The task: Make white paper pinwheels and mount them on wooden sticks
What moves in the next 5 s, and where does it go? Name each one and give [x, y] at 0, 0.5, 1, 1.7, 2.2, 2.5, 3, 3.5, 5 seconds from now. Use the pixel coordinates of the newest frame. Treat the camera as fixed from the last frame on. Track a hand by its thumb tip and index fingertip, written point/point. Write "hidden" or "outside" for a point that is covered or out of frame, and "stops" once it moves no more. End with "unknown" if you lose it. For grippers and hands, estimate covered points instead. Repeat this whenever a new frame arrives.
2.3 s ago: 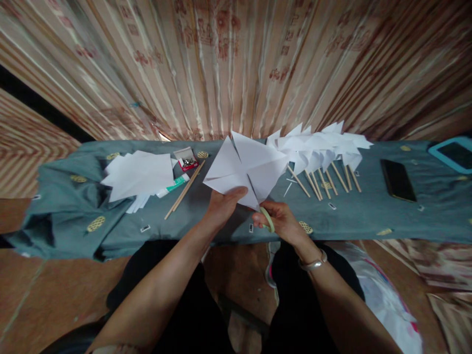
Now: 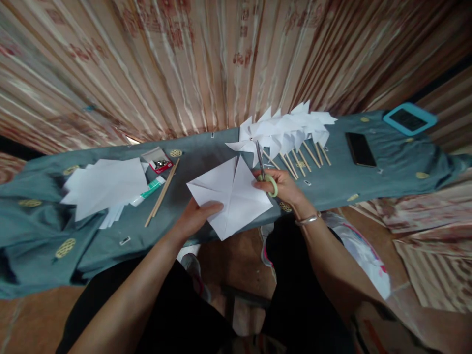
white paper square with diagonal slits: [230, 195] [223, 163] [196, 165] [173, 158] [175, 157] [174, 156] [175, 157] [175, 157] [183, 159]
green-handled scissors: [264, 174] [264, 164] [236, 178] [218, 206] stops
right hand: [252, 186]/[253, 180] [246, 170]/[252, 167] [224, 182]/[226, 182] [212, 216]/[210, 216] [213, 214]/[211, 215] [211, 214]/[211, 216] stops

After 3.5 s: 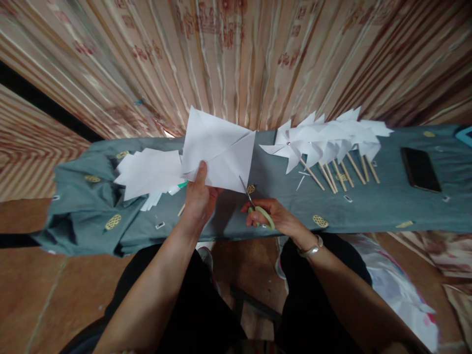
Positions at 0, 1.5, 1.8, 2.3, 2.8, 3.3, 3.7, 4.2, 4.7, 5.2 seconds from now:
white paper square with diagonal slits: [218, 152] [224, 155] [224, 155] [229, 160] [228, 160] [233, 162] [232, 162] [237, 163] stops
left hand: [204, 162]/[205, 151] [209, 165]/[209, 155] [209, 163]/[211, 156] [215, 167]/[216, 157] [215, 166]/[215, 156] [221, 167]/[222, 161] [219, 168]/[221, 160] [223, 170]/[223, 161] [224, 170]/[226, 162] [227, 169]/[227, 162]
right hand: [246, 216]/[243, 216] [246, 217]/[245, 215] [246, 219]/[246, 215] [247, 218]/[245, 213] [246, 217]/[247, 214] [248, 217]/[248, 213] [248, 215]/[253, 215] stops

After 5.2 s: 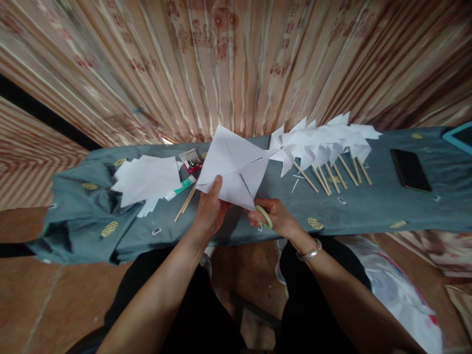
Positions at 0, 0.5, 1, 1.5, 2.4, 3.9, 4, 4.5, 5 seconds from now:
white paper square with diagonal slits: [233, 169] [234, 170] [224, 173] [242, 192] [241, 196] stops
green-handled scissors: [256, 206] [256, 208] [285, 212] [303, 201] [302, 199] [310, 199] stops
left hand: [222, 174]/[222, 167] [220, 176]/[223, 169] [212, 179]/[215, 170] [238, 196]/[239, 190] [228, 210]/[235, 201] stops
right hand: [247, 215]/[251, 219] [245, 217]/[253, 221] [278, 218]/[283, 205] [305, 210]/[312, 202] [300, 205]/[308, 199] [312, 199]/[315, 197] [305, 195]/[307, 191] [252, 188]/[255, 169] [262, 182]/[258, 170]

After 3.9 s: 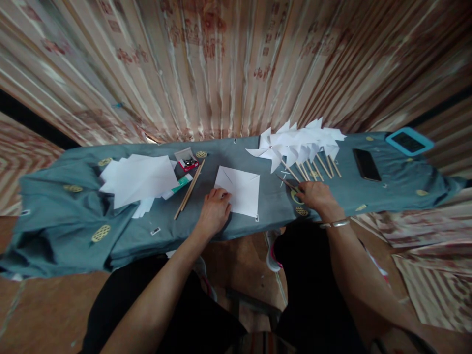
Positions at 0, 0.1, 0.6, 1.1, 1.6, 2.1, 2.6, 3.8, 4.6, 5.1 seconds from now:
left hand: [228, 204]/[232, 200] [228, 204]/[232, 200] [228, 204]/[231, 200] [229, 205]/[232, 199] [229, 205]/[232, 199] [230, 204]/[231, 198] [221, 207]/[224, 206] [240, 208]/[245, 199] [241, 209]/[246, 197] [239, 192]/[246, 180]
right hand: [298, 192]/[300, 190] [292, 188]/[294, 185] [246, 184]/[248, 167] [255, 179]/[250, 168] [258, 173]/[253, 166] [233, 188]/[245, 168] [233, 187]/[245, 168] [243, 199]/[250, 170] [252, 197]/[256, 171] [236, 179]/[228, 176]

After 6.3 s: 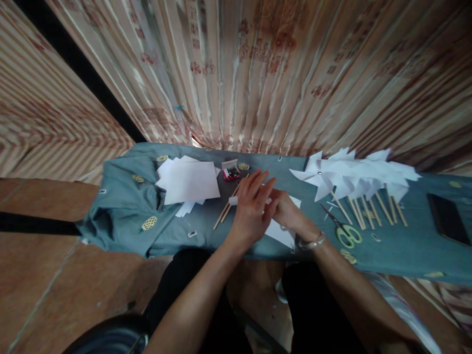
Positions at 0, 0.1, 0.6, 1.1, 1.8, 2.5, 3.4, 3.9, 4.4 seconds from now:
white paper square with diagonal slits: [280, 220] [280, 220] [280, 220] [280, 220] [280, 220] [275, 210] stops
green and white glue stick: [240, 201] [268, 198] [292, 200] [303, 196] [303, 197] [299, 197] [290, 197] [287, 198] [286, 202]
white glue stick cap: [232, 201] [238, 201] [272, 202] [243, 205] stops
left hand: [274, 200]/[276, 181] [268, 197]/[267, 179] [280, 206]/[273, 198] [243, 208]/[246, 201] [263, 213]/[267, 204] [278, 233]/[282, 222] stops
right hand: [256, 202]/[254, 197] [270, 204]/[268, 197] [297, 202]/[290, 195] [310, 190]/[302, 197] [307, 194]/[299, 200] [297, 195]/[294, 201] [278, 201]/[285, 204] [277, 204]/[282, 205] [275, 208]/[281, 208]

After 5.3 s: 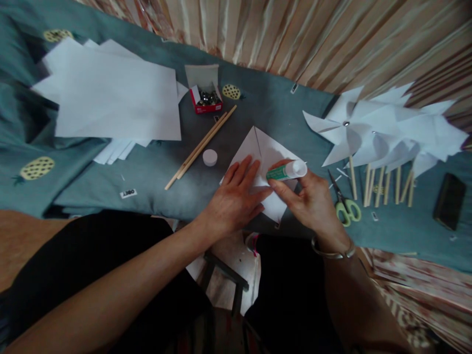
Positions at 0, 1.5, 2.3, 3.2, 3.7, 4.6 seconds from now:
green and white glue stick: [285, 171] [289, 165] [285, 163] [320, 154] [281, 158] [276, 162]
white glue stick cap: [209, 157] [209, 157] [209, 157] [212, 156] [214, 155] [233, 158]
left hand: [259, 205]/[272, 190] [260, 205]/[271, 191] [259, 205]/[270, 191] [240, 182]/[249, 157] [216, 162]/[220, 148] [243, 170]/[231, 150]
right hand: [271, 181]/[271, 171] [272, 175]/[274, 167] [269, 174]/[270, 166] [325, 150]/[306, 156] [288, 150]/[274, 153] [282, 161]/[279, 159]

